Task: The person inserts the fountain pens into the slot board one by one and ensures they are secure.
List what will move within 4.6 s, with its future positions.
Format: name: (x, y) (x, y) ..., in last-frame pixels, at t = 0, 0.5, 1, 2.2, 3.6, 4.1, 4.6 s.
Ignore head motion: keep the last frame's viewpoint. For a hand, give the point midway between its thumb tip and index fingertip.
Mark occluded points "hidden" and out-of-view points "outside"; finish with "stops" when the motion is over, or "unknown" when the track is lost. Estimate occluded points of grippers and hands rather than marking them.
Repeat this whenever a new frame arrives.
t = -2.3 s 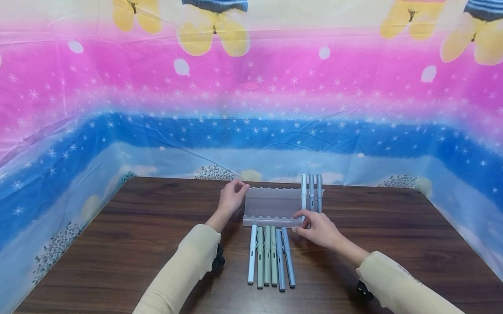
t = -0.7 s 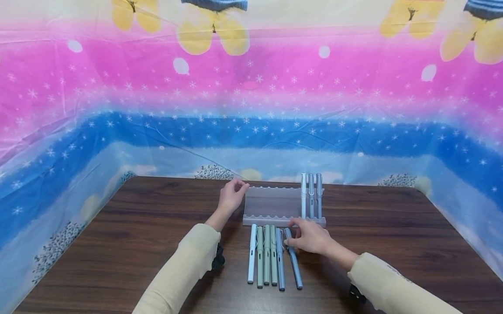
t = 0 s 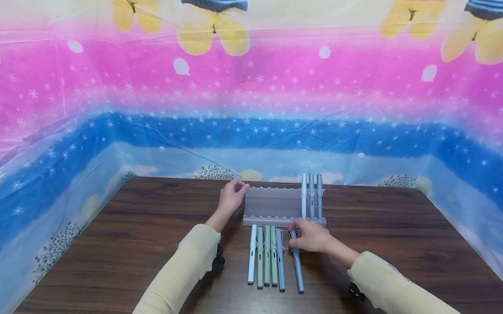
blue-grey fountain pen: (297, 261) (298, 256) (298, 247) (300, 216) (300, 192) (298, 196) (297, 197)
right hand: (283, 232) (285, 225) (287, 216) (292, 191) (294, 173) (291, 179) (290, 179)

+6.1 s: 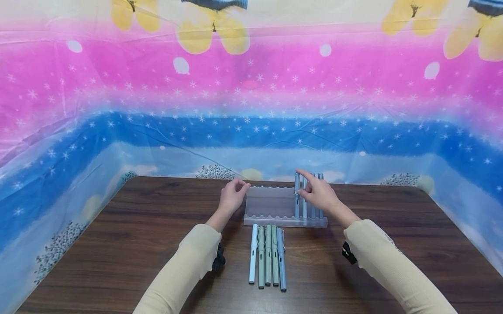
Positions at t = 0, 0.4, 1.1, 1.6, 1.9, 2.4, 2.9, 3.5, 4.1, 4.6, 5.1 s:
blue-grey fountain pen: (282, 260) (282, 260) (282, 260) (282, 260) (282, 260) (282, 260) (281, 260) (288, 262) (299, 263) (300, 264) (302, 256)
right hand: (290, 179) (292, 176) (289, 198) (286, 212) (285, 219) (280, 226) (274, 227) (278, 232) (280, 234) (281, 235) (283, 226)

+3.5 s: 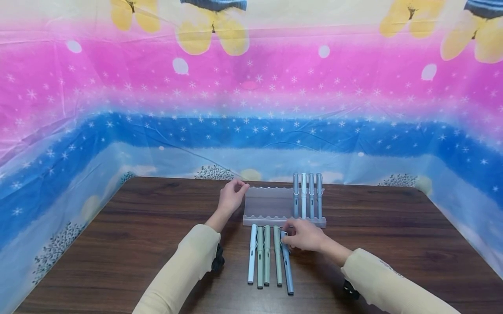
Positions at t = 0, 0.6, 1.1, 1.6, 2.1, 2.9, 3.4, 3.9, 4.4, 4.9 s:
blue-grey fountain pen: (287, 263) (298, 263) (299, 264) (301, 256) (301, 247) (302, 222) (301, 207) (300, 197) (295, 194) (292, 189)
right hand: (276, 232) (279, 234) (280, 235) (282, 226) (284, 217) (289, 195) (290, 182) (289, 175) (286, 171) (284, 169)

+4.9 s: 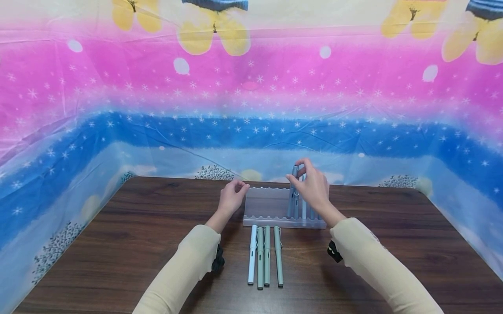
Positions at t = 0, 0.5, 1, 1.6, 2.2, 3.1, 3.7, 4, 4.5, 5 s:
right hand: (285, 169) (283, 174) (281, 178) (283, 180) (282, 179) (284, 179) (284, 199) (284, 207) (280, 218) (276, 226)

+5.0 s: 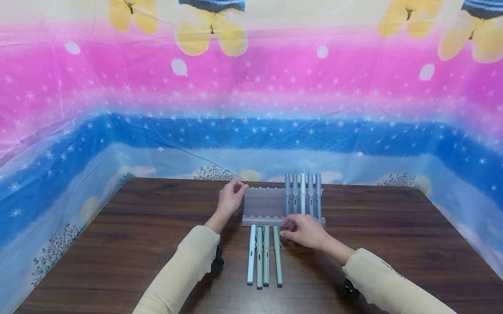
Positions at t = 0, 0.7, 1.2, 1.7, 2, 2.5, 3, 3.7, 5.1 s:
sage green fountain pen: (277, 256) (281, 257) (293, 256) (293, 261) (295, 260) (296, 260) (297, 253) (294, 239) (291, 202)
right hand: (275, 226) (272, 228) (274, 230) (273, 236) (271, 237) (272, 234) (273, 224) (277, 210) (284, 178)

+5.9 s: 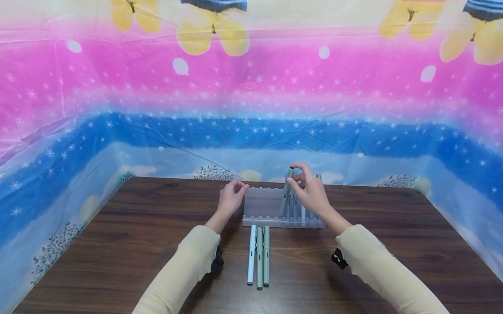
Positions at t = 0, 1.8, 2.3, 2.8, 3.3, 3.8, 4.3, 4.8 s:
right hand: (283, 172) (275, 181) (274, 180) (273, 180) (274, 179) (277, 188) (276, 201) (272, 215)

